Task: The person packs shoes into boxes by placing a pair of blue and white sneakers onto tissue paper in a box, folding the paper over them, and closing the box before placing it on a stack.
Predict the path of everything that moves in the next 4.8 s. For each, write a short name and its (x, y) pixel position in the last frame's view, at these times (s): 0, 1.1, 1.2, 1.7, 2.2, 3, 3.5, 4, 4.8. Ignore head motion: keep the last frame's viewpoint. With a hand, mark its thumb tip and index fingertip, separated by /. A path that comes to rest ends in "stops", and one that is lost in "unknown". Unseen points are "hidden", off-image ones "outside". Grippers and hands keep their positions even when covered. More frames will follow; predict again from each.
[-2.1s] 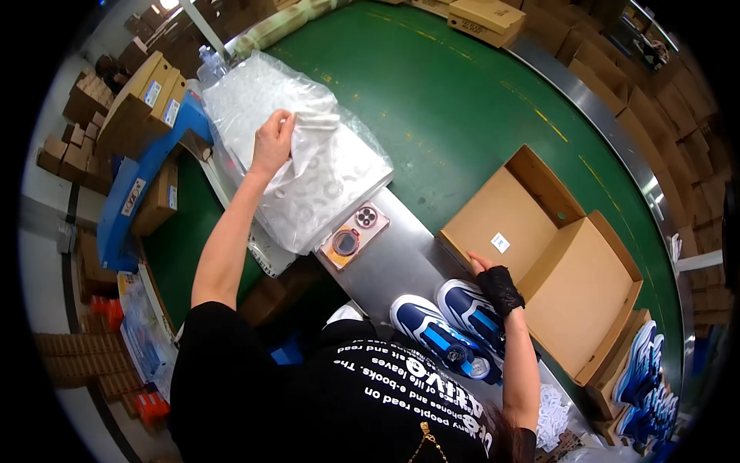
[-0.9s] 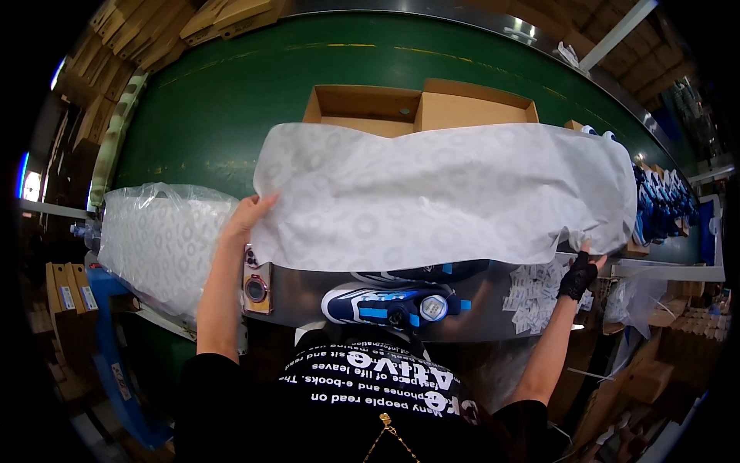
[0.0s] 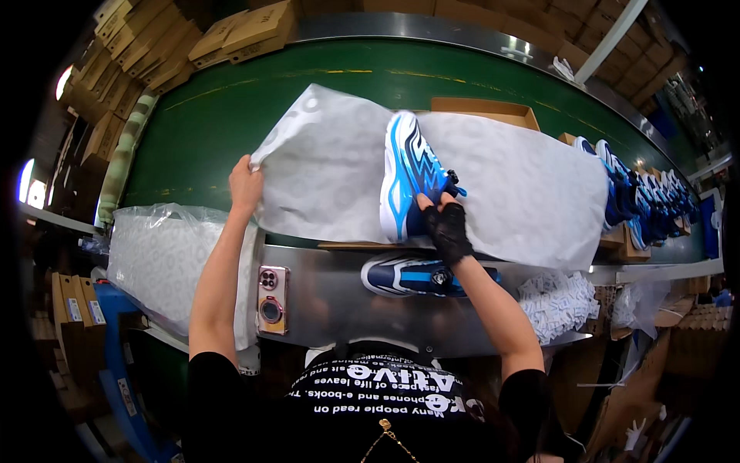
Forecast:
brown cardboard shoe box: (462, 113) (462, 113) (462, 113) (462, 113) (433, 170) (379, 165) (292, 210) (183, 366) (190, 443)
white patterned tissue sheet: (451, 179) (400, 174) (400, 174) (400, 174) (400, 174) hidden hidden hidden hidden
blue and white sneaker: (419, 278) (417, 289) (415, 289) (356, 159) (403, 178) hidden hidden hidden hidden
brown cardboard shoe box: (610, 237) (610, 237) (610, 237) (610, 237) (610, 237) (610, 237) (610, 237) (610, 237) (535, 237)
left hand: (259, 162)/(253, 163) (390, 312)/(391, 264) (385, 296)/(386, 259) (346, 177)/(339, 171) (371, 191)/(377, 192) (324, 183)/(345, 189) (216, 230)/(260, 220) (180, 400)/(188, 381) (283, 295)/(289, 288)
right hand: (421, 201)/(431, 209) (469, 275)/(460, 274) (464, 276)/(444, 270) (429, 295)/(421, 277) (462, 237)/(468, 233) (440, 222)/(418, 192) (473, 223)/(479, 197) (517, 236)/(519, 238) (537, 238)/(547, 226)

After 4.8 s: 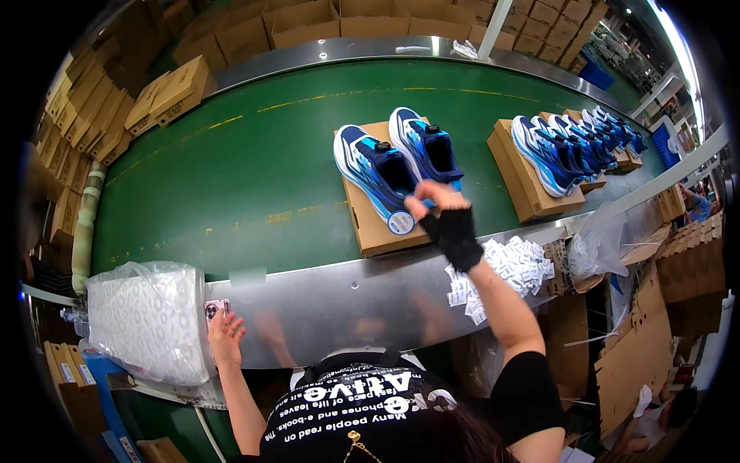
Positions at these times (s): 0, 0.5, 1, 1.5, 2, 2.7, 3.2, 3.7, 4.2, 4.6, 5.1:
brown cardboard shoe box: (382, 203) (407, 181) (407, 181) (352, 182) (344, 192) stops
blue and white sneaker: (372, 174) (322, 221) (306, 341) stops
blue and white sneaker: (424, 148) (357, 181) (304, 296) stops
white patterned tissue sheet: hidden hidden hidden hidden hidden (151, 319) (158, 318) (125, 305) (178, 244) (284, 202) (345, 199)
bunch of small white desiccant packets: hidden hidden hidden hidden (469, 290) (313, 201) (271, 220) (266, 225) (259, 234) (318, 245) (382, 255)
left hand: (215, 313)/(223, 309) (226, 322)/(224, 316) (302, 286)/(297, 279) (309, 239)/(299, 243) (235, 280)/(224, 266) (179, 318)/(180, 317) (179, 321)/(176, 323) (101, 316)/(108, 319) (235, 171)/(240, 180) (251, 230)/(237, 209) (208, 235)/(215, 248)
right hand: (408, 207)/(420, 193) (363, 223)/(376, 214) (323, 288)/(329, 283) (381, 218)/(415, 185) (450, 293)/(464, 285) (334, 198)/(333, 189) (291, 208)/(292, 207) (276, 235)/(279, 230) (278, 223)/(279, 228) (474, 178)/(467, 174) (462, 275)/(472, 262)

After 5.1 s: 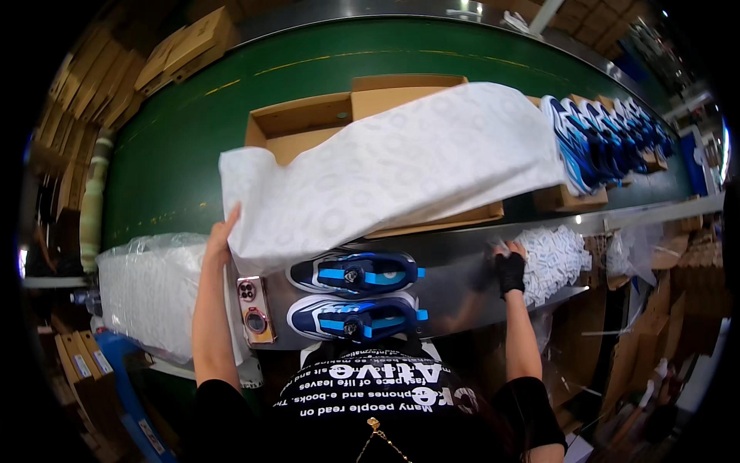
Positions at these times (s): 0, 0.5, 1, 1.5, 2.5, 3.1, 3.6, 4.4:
brown cardboard shoe box: (353, 122) (353, 122) (353, 122) (353, 122) (353, 122) (353, 122) (306, 161) (298, 165)
blue and white sneaker: (353, 318) (347, 311) (337, 146) hidden hidden hidden hidden hidden
blue and white sneaker: (353, 273) (353, 273) (353, 273) (353, 273) (332, 239) (330, 163) hidden hidden
white patterned tissue sheet: (393, 168) (388, 144) (358, 145) (342, 131) (349, 140) (349, 140) hidden hidden
bunch of small white desiccant packets: (453, 238) (490, 247) stops
left hand: (239, 205)/(243, 219) (237, 187)/(250, 203) (190, 188)/(198, 205) (276, 161)/(278, 151) (322, 281)/(302, 242) (325, 156)/(327, 169) (250, 206)/(261, 208) (216, 205)/(259, 200)
right hand: (500, 252)/(510, 241) (383, 325)/(393, 321) (350, 171)/(354, 179) (344, 203)/(342, 179) (387, 213)/(379, 238) (413, 210)/(411, 201) (368, 198)/(341, 185) (382, 144)/(343, 100)

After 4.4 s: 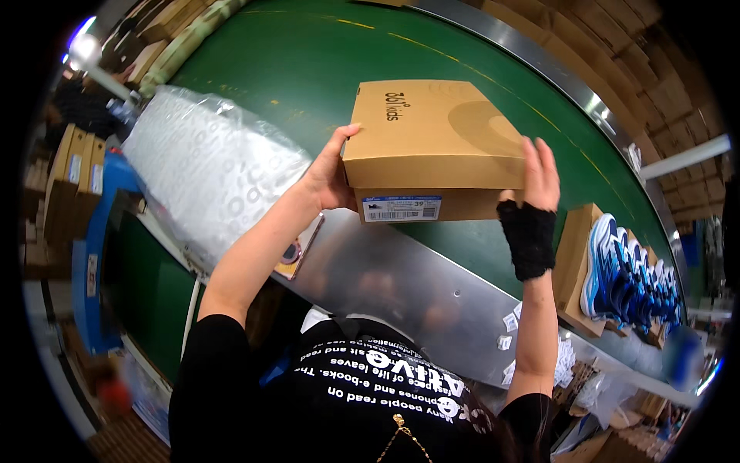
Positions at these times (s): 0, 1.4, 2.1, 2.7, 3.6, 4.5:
bunch of small white desiccant packets: (510, 326) (519, 353) (526, 356) stops
brown cardboard shoe box: (578, 272) (578, 272) (578, 272) (578, 272) (563, 204) (539, 207)
blue and white sneaker: (601, 266) (601, 266) (599, 269) (429, 318) stops
blue and white sneaker: (624, 272) (624, 272) (624, 281) (480, 293) (461, 282) (461, 282)
small white desiccant packet: hidden (465, 303) (467, 265) (468, 228) hidden (446, 213)
left hand: (356, 124)/(383, 149) (464, 299)/(458, 306) (485, 296)/(493, 288) (467, 233)/(467, 215) (542, 245)/(566, 231) (406, 187)/(405, 172)
right hand: (522, 190)/(528, 142) (491, 329)/(506, 316) (595, 306)/(605, 298) (468, 345)/(472, 340) (550, 287)/(576, 275) (560, 311)/(543, 302)

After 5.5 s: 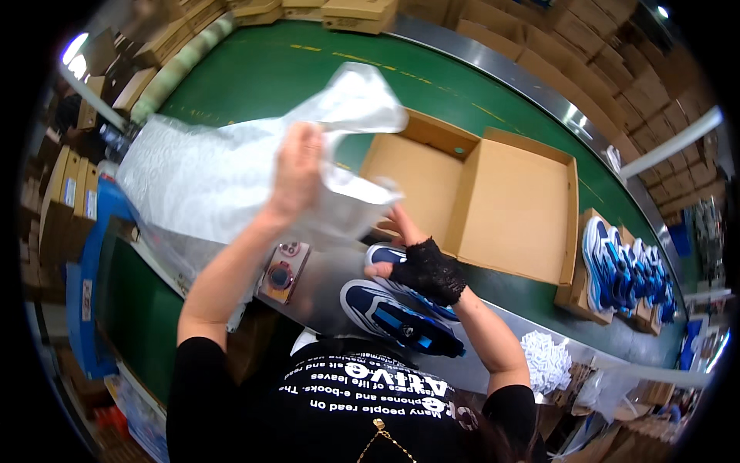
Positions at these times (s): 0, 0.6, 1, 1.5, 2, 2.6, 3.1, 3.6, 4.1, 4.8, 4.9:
brown cardboard shoe box: (476, 197) (476, 197) (476, 197) (476, 197) (476, 197) (476, 197) (495, 196) (497, 191) (497, 191) (416, 176) (420, 177)
blue and white sneaker: (399, 321) (399, 321) (399, 321) (389, 287) (437, 185) (409, 179) hidden hidden hidden hidden hidden
blue and white sneaker: (405, 278) (405, 278) (405, 278) (405, 278) (405, 278) (405, 278) (405, 278) (445, 289) (439, 156) hidden hidden
white patterned tissue sheet: (277, 168) (480, 196) (484, 200) (507, 188) (507, 165) (498, 169) (503, 184) (504, 186) (504, 186) hidden hidden
left hand: (318, 131)/(318, 137) (382, 195)/(380, 166) (327, 154)/(311, 150) (346, 182)/(351, 187) (343, 127)/(371, 130) (375, 189)/(384, 163) (433, 224)/(429, 192) (412, 289)/(424, 253) (435, 153)/(430, 152) (386, 172)/(385, 178) (392, 185)/(374, 183)
right hand: (374, 269)/(391, 205) (602, 269)/(601, 270) (565, 318)/(563, 311) (426, 335)/(445, 334) (436, 191)/(451, 182) (414, 191)/(416, 198) (498, 251)/(508, 243) (474, 301)/(467, 295) (484, 287)/(482, 275) (470, 249)/(462, 223) (471, 252)/(462, 223)

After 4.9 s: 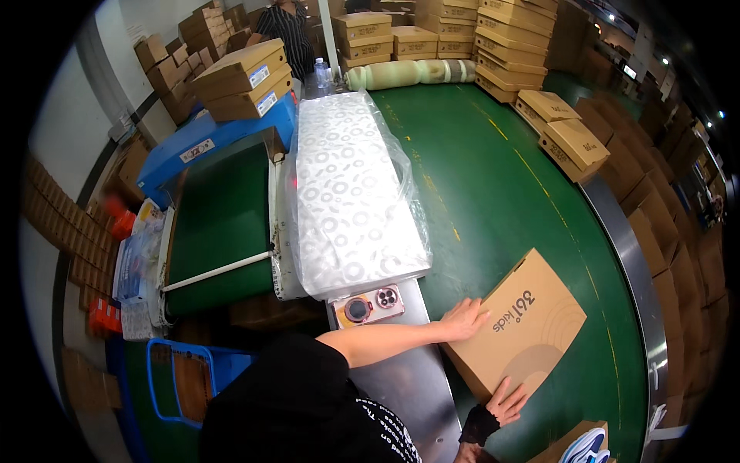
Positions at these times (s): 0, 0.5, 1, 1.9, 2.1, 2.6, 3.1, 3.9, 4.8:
brown cardboard shoe box: (517, 326) (507, 332) (294, 207) (187, 175) (187, 175) hidden hidden hidden hidden
brown cardboard shoe box: (240, 68) (240, 68) (240, 68) (240, 68) (240, 68) (242, 72) (293, 114) (393, 183) (395, 181)
white patterned tissue sheet: hidden hidden hidden hidden hidden hidden hidden (319, 159) (392, 171)
small white desiccant packet: hidden hidden hidden hidden hidden hidden hidden (396, 232) (366, 225)
left hand: (491, 314)/(479, 299) (485, 311)/(491, 324) (243, 232)/(269, 223) (218, 188)/(229, 200) (212, 118)/(218, 133) (234, 55)/(230, 72) (238, 118)/(246, 116) (306, 115)/(325, 114) (422, 146)/(418, 144)
right hand: (497, 405)/(511, 380) (524, 410)/(544, 401) (453, 430)/(472, 428) (433, 403)/(445, 398) (422, 366)/(432, 360) (397, 310)/(403, 308) (400, 254)/(401, 248) (394, 218)/(417, 212) (364, 217)/(363, 219)

